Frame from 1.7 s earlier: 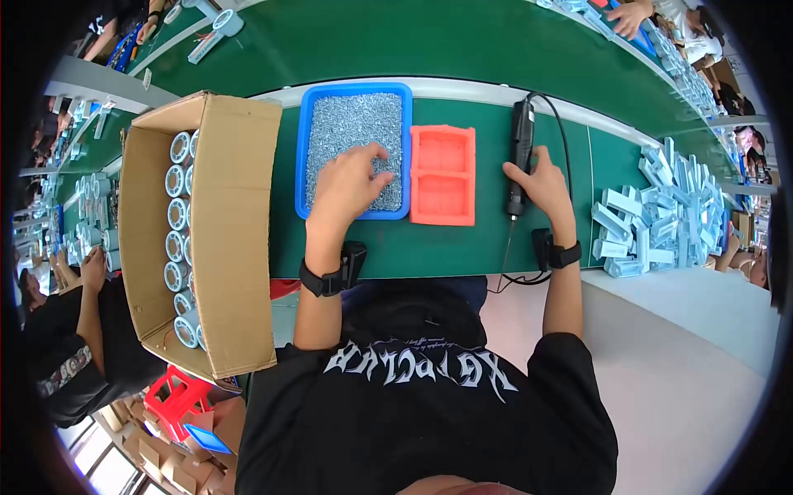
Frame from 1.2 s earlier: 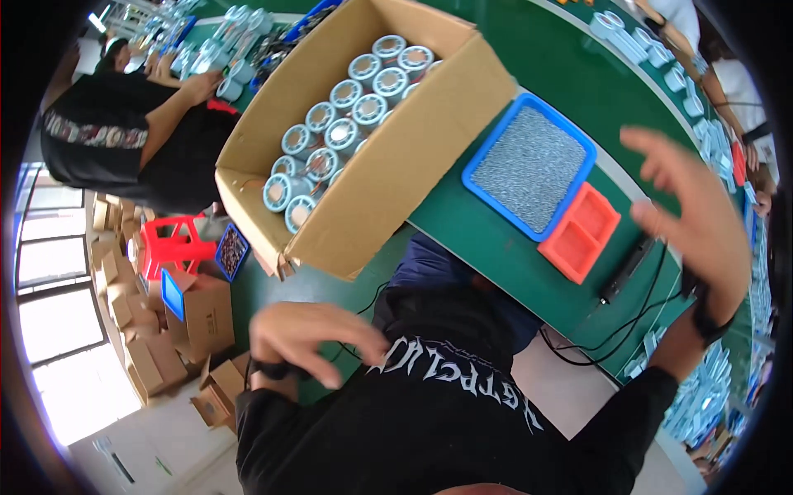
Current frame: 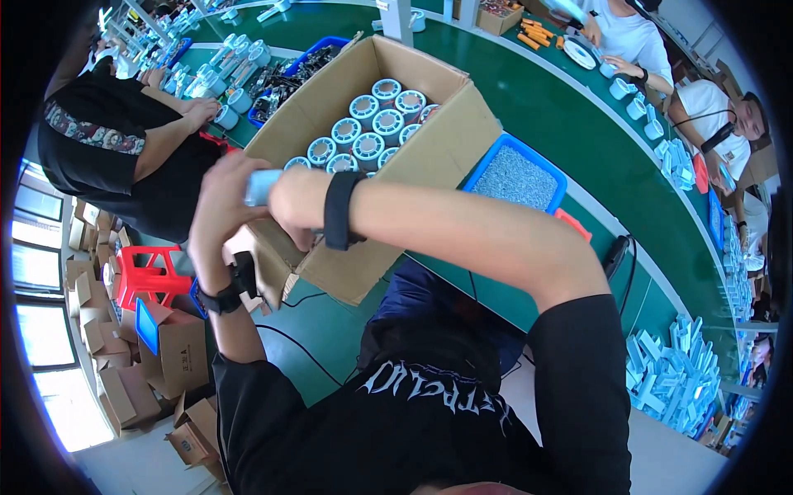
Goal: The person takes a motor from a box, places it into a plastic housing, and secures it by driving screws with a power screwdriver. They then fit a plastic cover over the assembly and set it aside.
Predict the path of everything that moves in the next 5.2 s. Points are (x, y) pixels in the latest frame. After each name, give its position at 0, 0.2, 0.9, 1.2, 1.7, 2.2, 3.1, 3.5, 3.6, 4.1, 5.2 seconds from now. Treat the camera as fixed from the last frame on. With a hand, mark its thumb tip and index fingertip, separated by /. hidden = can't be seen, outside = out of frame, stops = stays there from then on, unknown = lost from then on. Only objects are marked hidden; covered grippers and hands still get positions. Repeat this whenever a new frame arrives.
light blue cylindrical motor: (260, 188) (166, 171) (573, 284) (558, 268) (558, 264) (558, 264) (564, 264) (561, 263) stops
light blue cylindrical motor: (304, 183) (307, 143) (616, 243) (562, 233) (572, 234) stops
left hand: (264, 204)/(266, 166) (193, 186)/(150, 152) (548, 301)/(561, 268) (535, 282)/(557, 261) (538, 274)/(557, 258) (543, 275)/(556, 263) (541, 278)/(558, 259) (544, 280)/(560, 261) (543, 283)/(561, 263) (532, 275)/(551, 254) (547, 277)/(559, 263)
right hand: (310, 236)/(303, 224) (351, 203)/(331, 129) (602, 260)/(618, 219) (563, 252)/(570, 221) (679, 339)/(713, 322) (671, 477)/outside (679, 308)/(692, 291) (589, 256)/(597, 246) (573, 266)/(580, 257) (613, 294)/(623, 283) (663, 472)/outside

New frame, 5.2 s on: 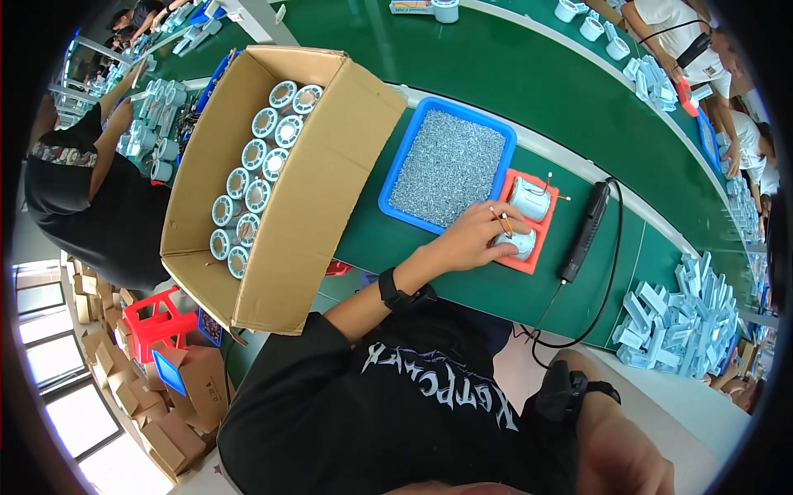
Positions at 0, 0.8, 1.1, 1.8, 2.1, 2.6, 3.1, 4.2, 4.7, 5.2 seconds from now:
light blue cylindrical motor: (517, 243) (522, 240) (524, 245) (524, 239) (524, 240) (520, 232) (515, 227) (505, 235) stops
light blue plastic handle housing: hidden hidden (654, 299) (602, 266) (559, 256) (578, 268) (560, 262) (530, 246) (521, 238) (530, 244)
left hand: (511, 252)/(523, 233) (516, 245)/(527, 234) (519, 255)/(531, 249) (518, 245)/(526, 243) (517, 240)/(524, 239) (523, 251)/(530, 249) (517, 257)/(521, 252) (501, 253)/(516, 218) stops

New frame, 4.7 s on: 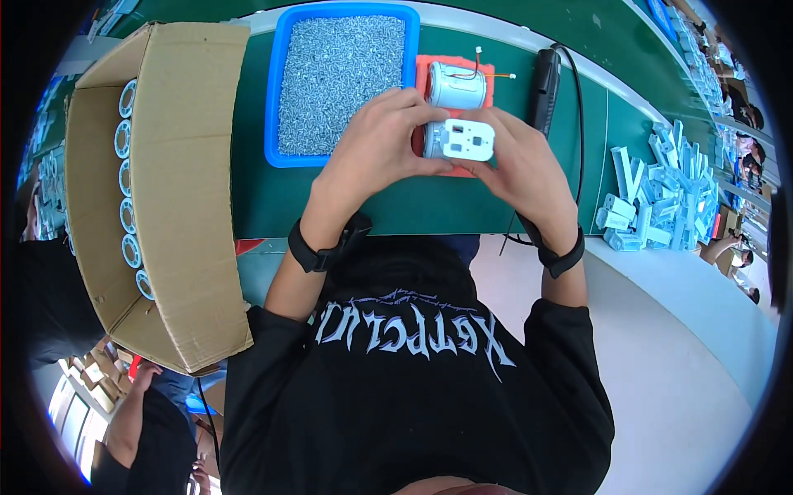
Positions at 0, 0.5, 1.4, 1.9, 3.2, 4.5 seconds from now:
light blue cylindrical motor: (457, 87) (457, 87) (467, 89) (470, 92) (471, 96) (445, 93)
light blue plastic handle housing: (461, 140) (477, 145) (494, 145) stops
light blue plastic handle housing: (622, 172) (622, 172) (626, 164) (611, 142) (561, 61) (469, 70)
left hand: (439, 164)/(441, 118) (443, 169)/(448, 121) (464, 85)/(457, 75) (470, 70)/(468, 74) (470, 87)/(475, 77) (446, 112)/(445, 72)
right hand: (461, 158)/(463, 125) (467, 157)/(477, 123) (631, 167)/(642, 153) (617, 158)/(631, 153) (542, 104)/(546, 34) (465, 102)/(472, 68)

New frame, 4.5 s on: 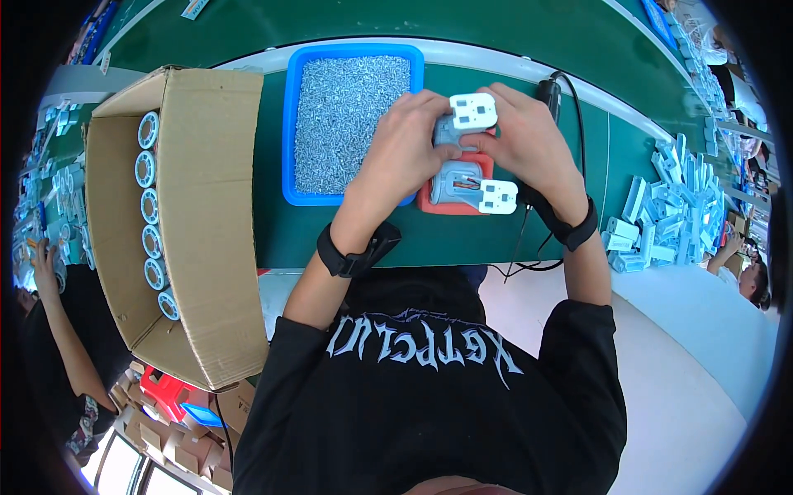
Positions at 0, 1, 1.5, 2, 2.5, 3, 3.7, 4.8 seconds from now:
light blue plastic handle housing: (468, 115) (487, 119) stops
black power screwdriver: (546, 111) (543, 143) (693, 236) (737, 271) (707, 259) (711, 237) (688, 247) (657, 252)
left hand: (450, 151)/(448, 112) (421, 138)/(419, 104) (375, 156)/(370, 152) (383, 153)/(381, 151) (469, 199)/(474, 192) (468, 192)/(476, 179) (406, 173)/(406, 160) (401, 147)/(399, 134)
right hand: (467, 141)/(473, 108) (537, 128)/(570, 118) (720, 253)/(731, 213) unknown

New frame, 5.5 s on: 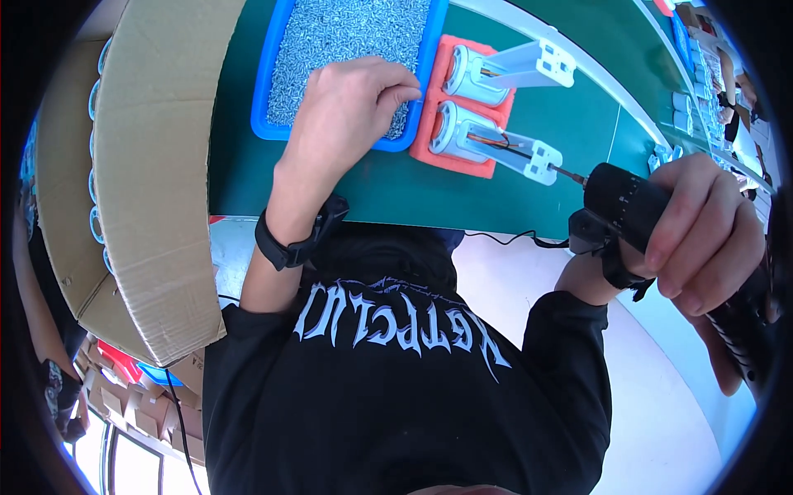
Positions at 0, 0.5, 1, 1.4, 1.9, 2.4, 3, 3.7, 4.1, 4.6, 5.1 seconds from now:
black power screwdriver: (684, 251) (695, 257) (719, 264) (717, 258) (696, 287) (691, 274) (702, 232) (708, 286) (699, 289) (682, 303) (677, 299)
left hand: (410, 90)/(410, 83) (463, 129)/(465, 123) (467, 143)/(471, 130) (474, 144)/(486, 135) (382, 108)/(389, 95) (383, 94)/(389, 88) (462, 125)/(472, 109) (460, 146)/(470, 139) (429, 105)/(440, 88) (376, 98)/(377, 94) (373, 72)/(370, 71)
right hand: (683, 382)/(688, 308) (708, 392)/(725, 324) (746, 360)/(743, 315) (748, 356)/(744, 307) (691, 420)/(748, 352) (689, 415)/(749, 316) (713, 374)/(762, 272) (722, 379)/(755, 323) (708, 404)/(759, 341) (680, 427)/(736, 374) (685, 411)/(727, 371)

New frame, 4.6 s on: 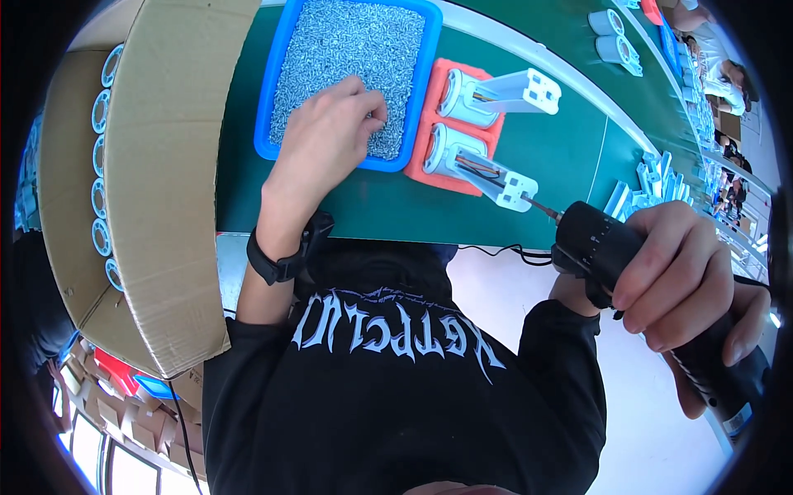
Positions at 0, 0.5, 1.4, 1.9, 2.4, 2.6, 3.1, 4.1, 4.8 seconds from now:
light blue cylindrical motor: (452, 152) (452, 152) (470, 176) (474, 180) (463, 177) stops
light blue cylindrical motor: (467, 98) (467, 98) (467, 98) (477, 122) stops
light blue plastic handle housing: (498, 181) (498, 181) (518, 189) (508, 210) stops
light blue plastic handle housing: (519, 93) (519, 93) (519, 93) (525, 124) (529, 131) stops
black power screwdriver: (663, 303) (658, 300) (681, 277) (716, 282) (741, 285) (729, 262) (717, 235) (717, 228) (709, 246)
red two-slot holding fixture: (457, 126) (457, 126) (475, 144) (466, 148) stops
left hand: (374, 120)/(374, 115) (371, 94)/(368, 93) (459, 187)/(468, 167) (456, 192)/(472, 173) (384, 134)/(388, 117) (365, 136)/(369, 126) (450, 116)/(454, 107) (482, 129)/(502, 122) (462, 98)/(469, 83)
right hand: (671, 419)/(718, 364) (674, 404)/(708, 361) (697, 383)/(737, 325) unknown

